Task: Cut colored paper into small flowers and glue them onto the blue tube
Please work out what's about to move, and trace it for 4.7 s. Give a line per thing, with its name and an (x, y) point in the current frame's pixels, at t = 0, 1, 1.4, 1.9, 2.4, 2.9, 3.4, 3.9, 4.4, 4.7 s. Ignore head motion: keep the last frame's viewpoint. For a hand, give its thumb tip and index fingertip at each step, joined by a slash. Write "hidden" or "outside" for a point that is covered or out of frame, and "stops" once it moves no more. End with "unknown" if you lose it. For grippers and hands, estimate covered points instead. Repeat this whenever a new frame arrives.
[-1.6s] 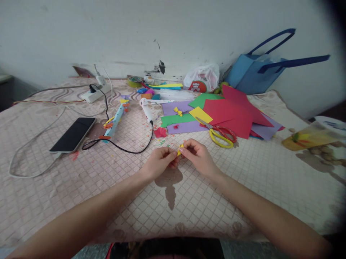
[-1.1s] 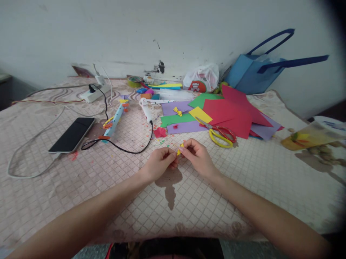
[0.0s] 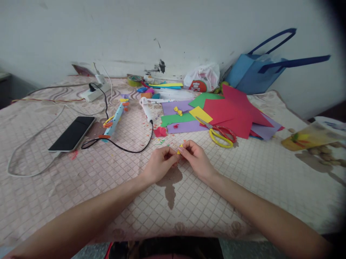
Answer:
left hand: (179, 156)/(177, 161) (182, 156)/(178, 162) (179, 152)/(175, 159) (178, 151)/(178, 158) (181, 155)/(177, 161) (180, 153)/(177, 161) (180, 155)/(176, 160) (178, 149)/(177, 158) stops
right hand: (180, 149)/(183, 150) (180, 148)/(185, 156) (179, 152)/(184, 160) (184, 150)/(184, 153) (183, 149)/(186, 155) (182, 150)/(186, 157) (181, 155)/(186, 159) (181, 155)/(184, 158) (186, 144)/(182, 149) (183, 149)/(186, 153)

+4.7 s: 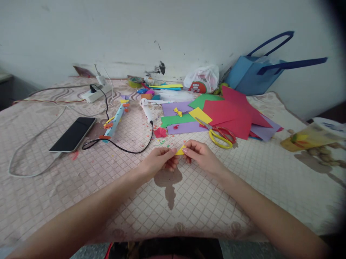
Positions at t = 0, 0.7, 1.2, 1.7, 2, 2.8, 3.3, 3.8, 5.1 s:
right hand: (183, 150)/(185, 154) (181, 152)/(184, 155) (181, 152)/(184, 155) (185, 144)/(183, 154) (182, 151)/(185, 155) (183, 151)/(180, 147) (184, 150)/(181, 142) (183, 156)/(181, 147) (185, 149)/(183, 148)

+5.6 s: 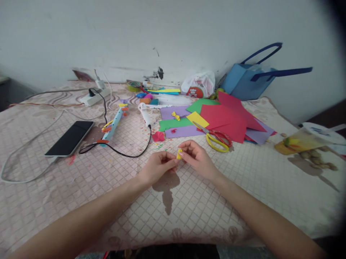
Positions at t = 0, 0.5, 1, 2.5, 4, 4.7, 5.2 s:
small yellow paper flower piece: (179, 154) (175, 148) (172, 143) (166, 120) (170, 126) (171, 127) (169, 129)
yellow-handled scissors: (212, 140) (211, 138) (214, 132) (189, 159) stops
left hand: (180, 159)/(177, 163) (175, 153)/(171, 156) (172, 149)/(169, 153) (166, 126)/(166, 131) (172, 130)/(171, 135) (172, 131)/(169, 135) (170, 132)/(167, 136)
right hand: (180, 153)/(179, 149) (212, 141)/(218, 137) (203, 138)/(205, 135) (179, 161)/(182, 161) (180, 160)/(187, 163) (183, 162)/(187, 165) (184, 163)/(188, 167)

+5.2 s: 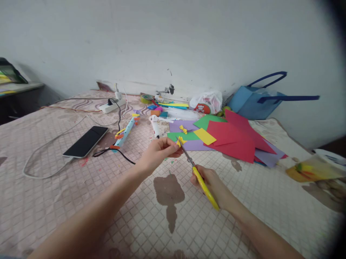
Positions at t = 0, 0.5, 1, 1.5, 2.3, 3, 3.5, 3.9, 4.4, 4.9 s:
small yellow paper flower piece: (180, 142) (178, 144) (176, 147) (175, 147) (175, 150) (174, 154) (177, 153) (184, 160) stops
yellow-handled scissors: (198, 175) (198, 175) (198, 176) (198, 176) (200, 176) (208, 168) (220, 157) stops
left hand: (180, 146)/(177, 149) (178, 147)/(176, 150) (176, 149)/(175, 151) (176, 150)/(174, 151) (177, 153)/(173, 154) (176, 158)/(172, 159) (178, 156)/(174, 157) (180, 162)/(183, 162) (184, 165)/(181, 167) (183, 161)/(180, 166)
right hand: (191, 177)/(195, 182) (190, 180)/(196, 184) (193, 179)/(198, 186) (192, 177)/(200, 185) (194, 179)/(199, 186) (202, 171)/(205, 174) (223, 154)/(227, 151) (185, 158)/(186, 158) (185, 162)/(185, 161) (185, 164)/(186, 158)

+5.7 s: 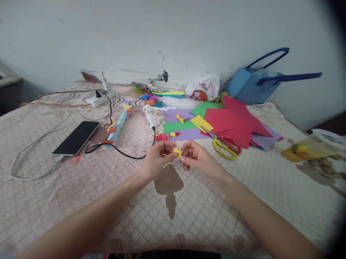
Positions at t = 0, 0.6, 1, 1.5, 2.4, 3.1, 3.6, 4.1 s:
small yellow paper flower piece: (177, 153) (177, 155) (177, 153) (177, 155) (179, 154) (176, 158) (173, 151) (158, 149)
left hand: (181, 154)/(177, 148) (180, 154)/(176, 151) (182, 155)/(176, 149) (180, 155)/(175, 149) (177, 156)/(174, 149) (177, 153)/(174, 152) (162, 150)/(159, 149) (157, 148)/(157, 146)
right hand: (181, 159)/(183, 150) (181, 160)/(182, 152) (183, 160)/(182, 152) (180, 157)/(181, 158) (183, 150)/(184, 155) (180, 155)/(180, 152) (178, 148)/(175, 143) (166, 136)/(167, 135)

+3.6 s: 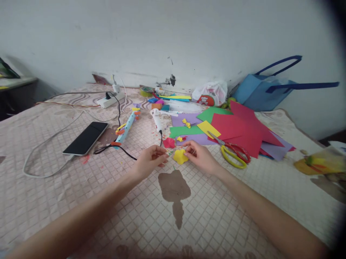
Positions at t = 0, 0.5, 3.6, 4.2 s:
small yellow paper flower piece: (181, 156) (165, 154) (184, 152) (185, 157)
red paper flower: (169, 143) (168, 142) (160, 145) (160, 145)
left hand: (170, 155)/(167, 153) (165, 153)/(165, 151) (180, 184)/(183, 165) (185, 152)/(181, 155)
right hand: (185, 154)/(182, 148) (173, 140)/(174, 139) (187, 151)/(187, 145) (193, 155)/(190, 150)

